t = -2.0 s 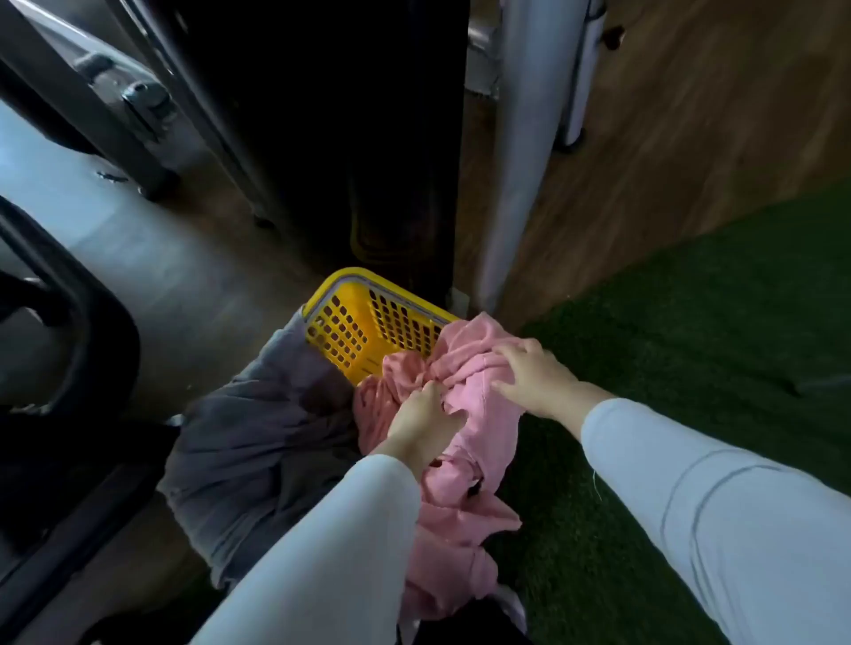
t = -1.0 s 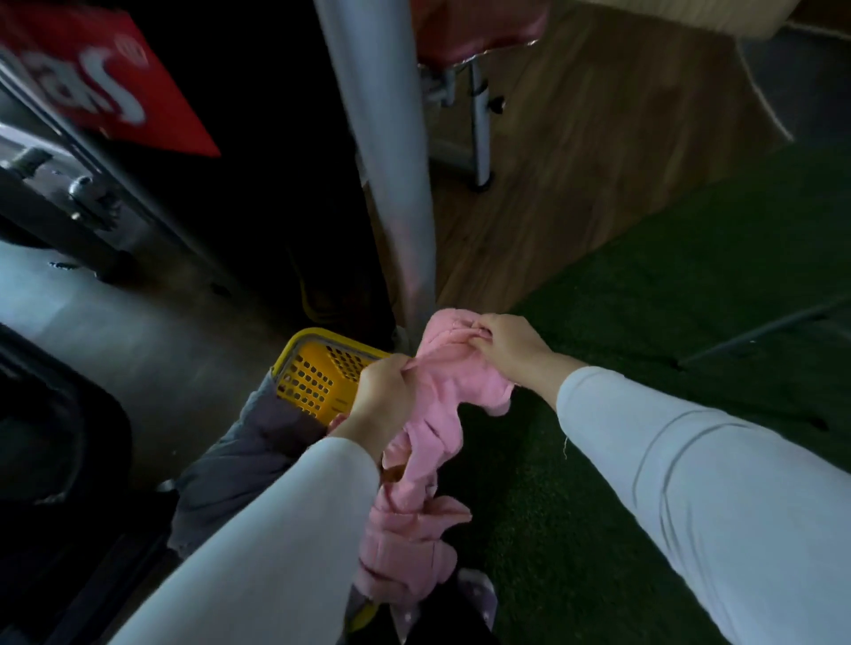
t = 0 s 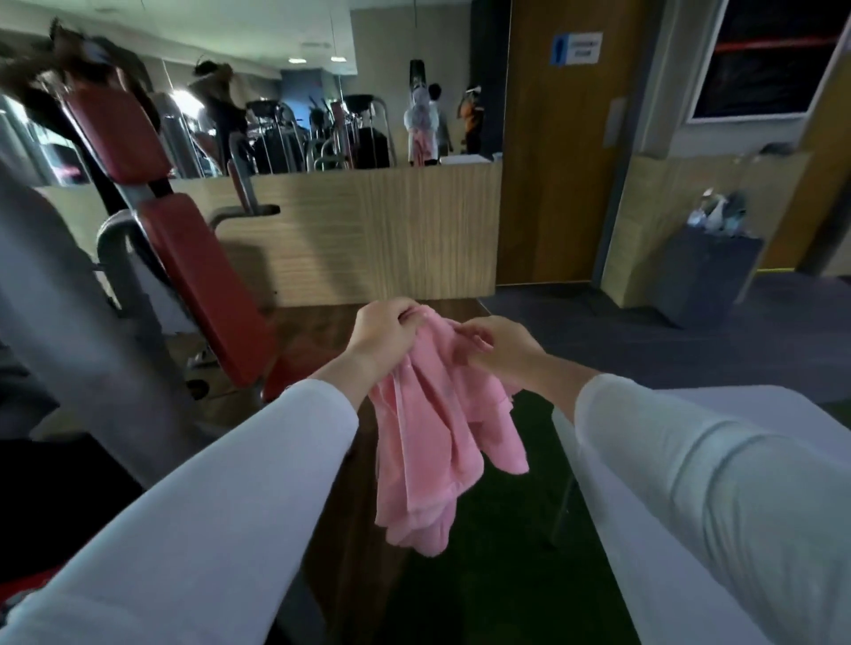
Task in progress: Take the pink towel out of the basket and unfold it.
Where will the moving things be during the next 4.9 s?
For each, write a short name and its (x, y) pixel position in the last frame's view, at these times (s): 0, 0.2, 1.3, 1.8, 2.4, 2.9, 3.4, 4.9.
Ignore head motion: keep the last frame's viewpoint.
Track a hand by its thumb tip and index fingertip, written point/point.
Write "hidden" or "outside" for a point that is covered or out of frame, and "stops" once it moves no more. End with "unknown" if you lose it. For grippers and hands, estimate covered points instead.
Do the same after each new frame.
large pink towel: (436, 419) (445, 379) (480, 258) (460, 229) (457, 222) (454, 235) (452, 226) (558, 216)
left hand: (420, 309)/(425, 315) (439, 269)/(442, 278) (476, 188)/(474, 188) (458, 143)/(460, 155) (459, 158)/(459, 168) (438, 143)/(442, 153) (453, 142)/(450, 148) (549, 104)/(546, 117)
right hand: (455, 350)/(452, 335) (468, 301)/(475, 307) (485, 167)/(482, 170) (469, 171)/(472, 167) (460, 139)/(459, 145) (455, 162)/(457, 160) (464, 146)/(462, 155) (653, 149)/(650, 162)

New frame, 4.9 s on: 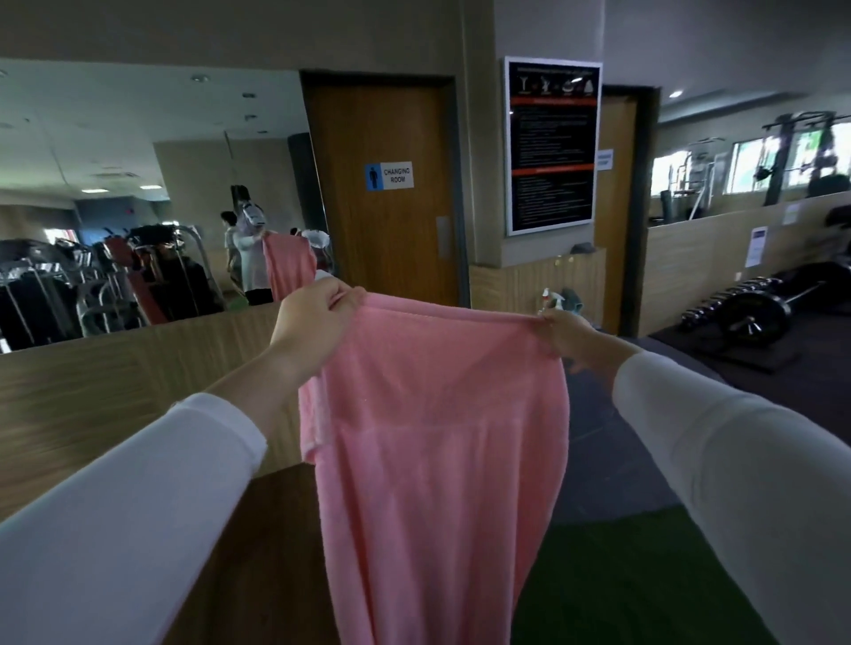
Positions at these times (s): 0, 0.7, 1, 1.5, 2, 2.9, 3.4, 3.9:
large pink towel: (432, 472) (520, 468) (549, 469) (683, 535) outside hidden hidden hidden
left hand: (358, 284)/(359, 303) (460, 298)/(447, 309) (473, 276)/(470, 285) (583, 296)/(584, 308) outside unknown
right hand: (542, 318)/(540, 334) (643, 311)/(638, 323) (716, 288)/(696, 298) outside outside unknown

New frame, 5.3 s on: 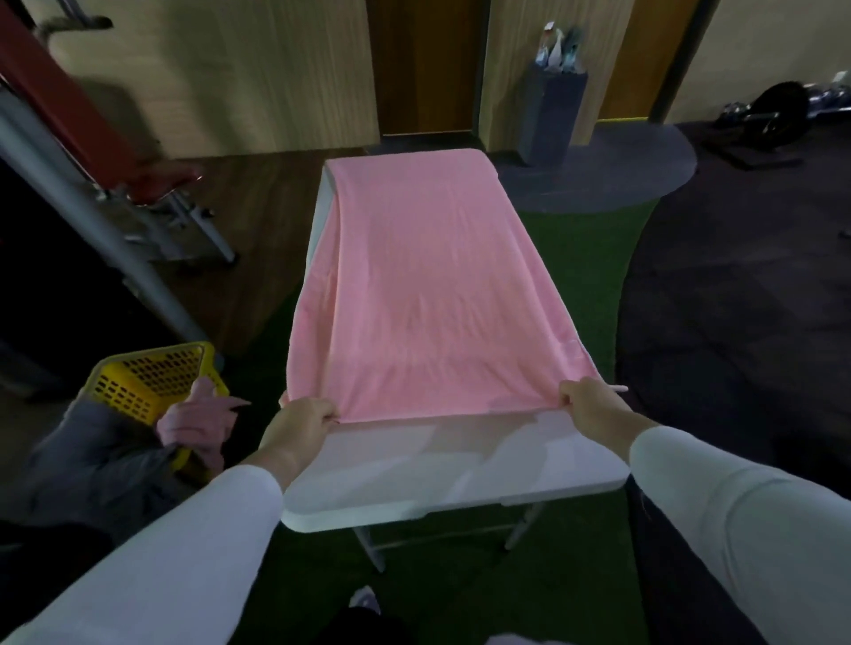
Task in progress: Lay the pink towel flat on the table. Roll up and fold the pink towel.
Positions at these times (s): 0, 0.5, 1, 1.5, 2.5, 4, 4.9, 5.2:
large pink towel: (432, 286) (444, 319) (446, 316) (438, 311) (415, 307) (436, 324) stops
left hand: (332, 422)/(337, 431) (343, 500)/(343, 511) (345, 502)/(349, 516) (306, 460)/(289, 442) (235, 502)/(229, 510) (409, 502)/(421, 480) (451, 478)/(468, 457) (447, 478)/(467, 460)
right hand: (588, 406)/(572, 410) (596, 477)/(594, 481) (594, 476)/(577, 465) (480, 465)/(474, 445) (383, 485)/(357, 461) (572, 491)/(561, 484) (610, 476)/(594, 467) (659, 470)/(635, 478)

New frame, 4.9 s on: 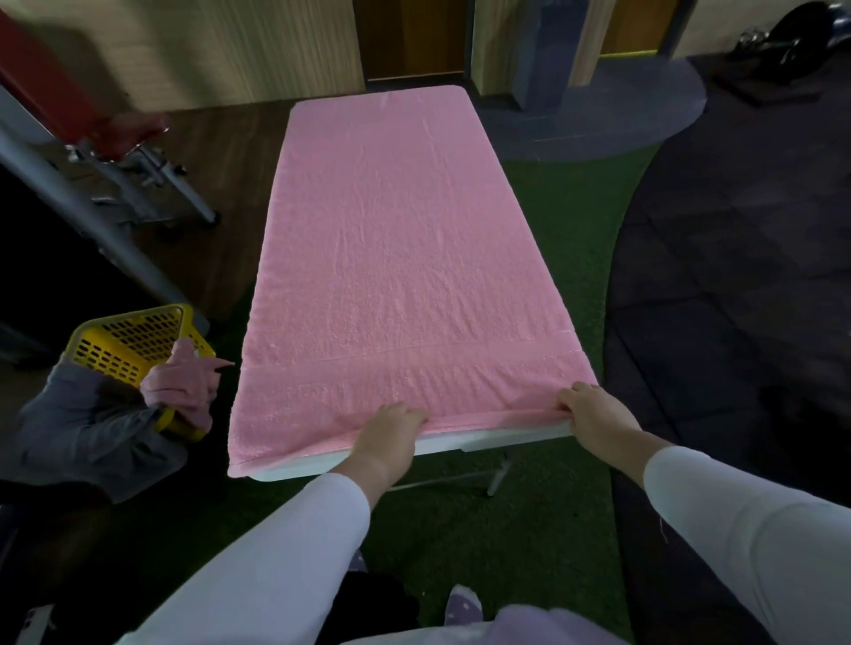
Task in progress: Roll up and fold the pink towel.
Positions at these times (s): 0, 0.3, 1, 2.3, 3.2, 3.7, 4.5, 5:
large pink towel: (392, 266) (396, 267) (402, 262) (380, 256) (392, 242) (395, 243) (393, 239) (394, 233)
left hand: (408, 426)/(427, 406) (405, 427)/(427, 409) (339, 450)/(355, 415) (303, 442)/(317, 420) (286, 423)/(289, 418) (299, 425)/(317, 405) (297, 412)/(316, 391) (318, 403)/(320, 379)
right hand: (571, 420)/(556, 412) (619, 412)/(594, 421) (480, 420)/(480, 401) (553, 433)/(544, 398) (579, 381)/(569, 373) (551, 400)/(540, 380) (542, 382)/(536, 368) (533, 372)/(525, 349)

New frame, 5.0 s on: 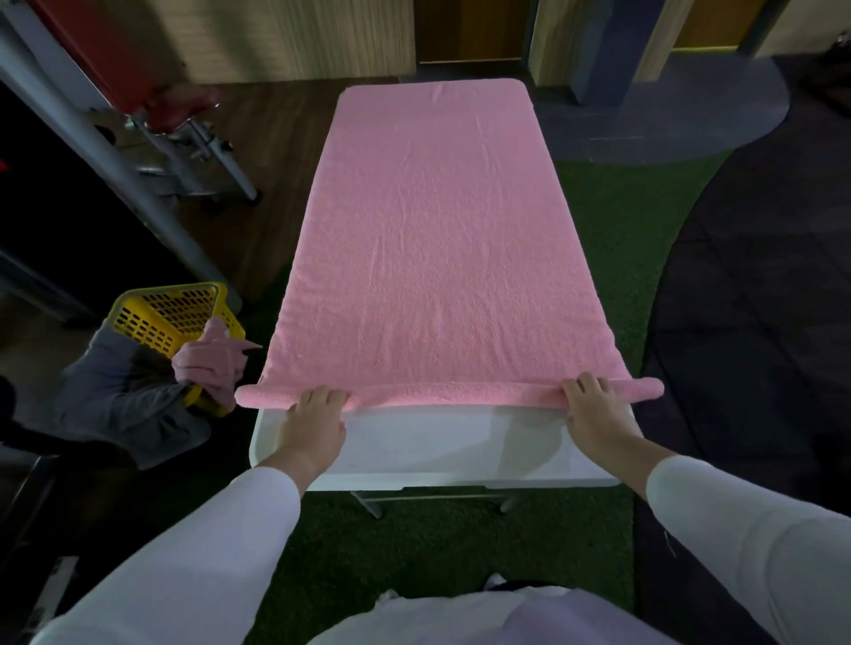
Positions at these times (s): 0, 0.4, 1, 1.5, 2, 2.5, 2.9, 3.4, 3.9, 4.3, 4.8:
large pink towel: (439, 246) (447, 245) (441, 230) (433, 225) (431, 220) (429, 216) (429, 219) (431, 214) stops
left hand: (341, 417)/(346, 392) (328, 400)/(341, 389) (349, 392)/(347, 370) (328, 367)/(343, 353) (338, 347)/(337, 349) (342, 351)/(347, 344) (335, 338)/(340, 332) (344, 335)/(348, 320) (361, 337)/(363, 319) (368, 334)/(350, 344) (366, 328)/(365, 317)
right hand: (574, 414)/(567, 386) (573, 406)/(564, 390) (558, 392)/(556, 378) (556, 381)/(555, 368) (565, 361)/(559, 347) (566, 349)/(562, 343) (569, 346)/(563, 342) (560, 342)/(553, 340) (554, 346)/(549, 327) (549, 332)/(552, 336) (550, 326)/(544, 329)

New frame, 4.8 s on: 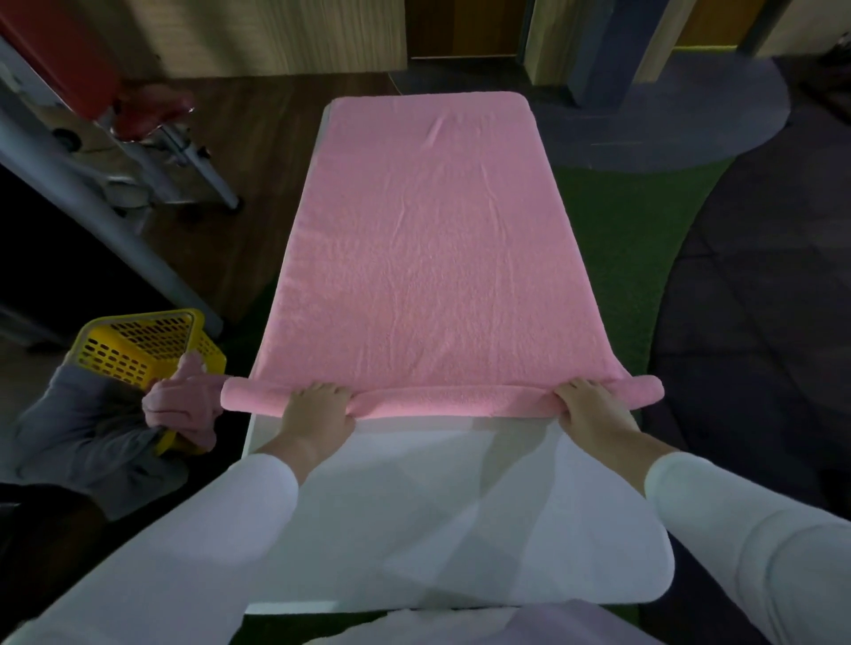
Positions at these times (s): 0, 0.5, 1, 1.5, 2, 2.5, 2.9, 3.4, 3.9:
large pink towel: (428, 266) (430, 261) (430, 261) (431, 277) (429, 303) (433, 303) (431, 297) (430, 311) (432, 318)
left hand: (353, 408)/(352, 391) (358, 409)/(359, 382) (361, 392)/(358, 378) (341, 384)/(343, 374) (346, 426)/(341, 416) (357, 425)/(361, 402) (355, 423)/(362, 385) (333, 406)/(329, 389) (342, 430)/(341, 410)
right hand: (565, 408)/(557, 409) (570, 404)/(563, 385) (562, 391)/(557, 377) (572, 388)/(563, 371) (555, 415)/(561, 425) (562, 437)/(567, 437) (562, 432)/(559, 398) (549, 409)/(549, 395) (550, 429)/(551, 429)

